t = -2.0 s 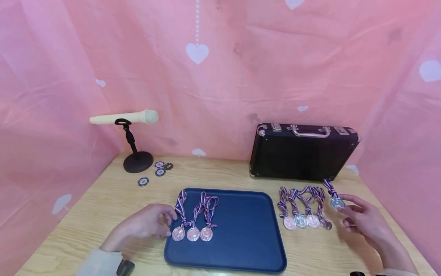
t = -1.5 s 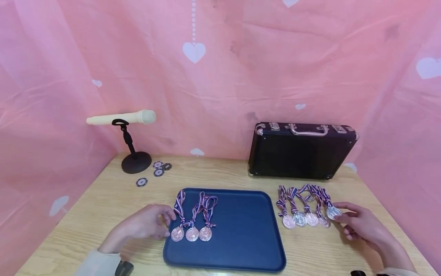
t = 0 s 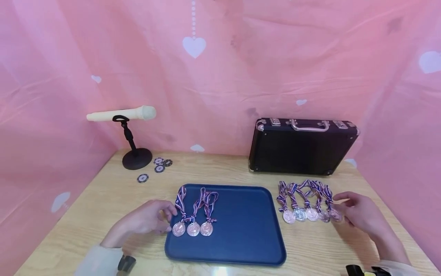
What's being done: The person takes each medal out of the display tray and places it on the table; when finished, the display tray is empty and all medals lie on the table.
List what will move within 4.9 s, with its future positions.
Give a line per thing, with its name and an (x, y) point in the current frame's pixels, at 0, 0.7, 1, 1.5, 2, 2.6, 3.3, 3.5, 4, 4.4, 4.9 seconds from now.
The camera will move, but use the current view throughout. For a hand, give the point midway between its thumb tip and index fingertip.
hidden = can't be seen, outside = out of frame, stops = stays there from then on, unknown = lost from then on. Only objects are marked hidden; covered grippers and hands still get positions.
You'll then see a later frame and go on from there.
medal with striped ribbon: (207, 228) (207, 228) (207, 227) (213, 225) (217, 224) (237, 219) (247, 207) (251, 202) (264, 194) (280, 190) (324, 194)
right hand: (339, 203) (241, 213) (218, 230) (223, 225) (225, 226) (243, 222) (252, 207) (256, 202) (269, 193) (285, 191) (328, 194)

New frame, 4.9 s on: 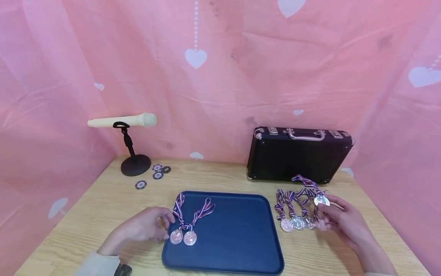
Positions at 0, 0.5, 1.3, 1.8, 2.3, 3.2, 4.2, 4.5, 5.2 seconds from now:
medal with striped ribbon: (321, 201) (348, 205) (345, 221) stops
medal with striped ribbon: (190, 237) (190, 237) (190, 237) (190, 237) (190, 237) (190, 237) (188, 233) (192, 233) (203, 228)
right hand: (326, 201) (354, 206) (354, 220) (354, 221) (359, 218) (267, 195) (195, 238) (199, 237) (209, 233)

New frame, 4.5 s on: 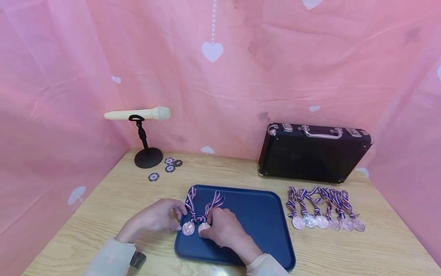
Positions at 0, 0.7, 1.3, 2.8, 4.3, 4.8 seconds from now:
medal with striped ribbon: (204, 227) (215, 223) (229, 212) (353, 205) (365, 222) (365, 223)
right hand: (212, 232) (221, 228) (232, 211) (357, 204) (372, 218) (350, 199)

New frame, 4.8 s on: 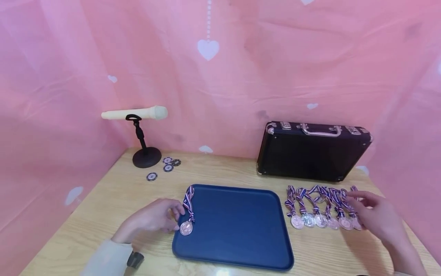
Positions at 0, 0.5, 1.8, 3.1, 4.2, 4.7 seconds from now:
medal with striped ribbon: (186, 227) (186, 227) (196, 223) (217, 210) (280, 190) (343, 199)
right hand: (349, 197) (250, 206) (204, 226) (220, 210) (285, 190) (349, 200)

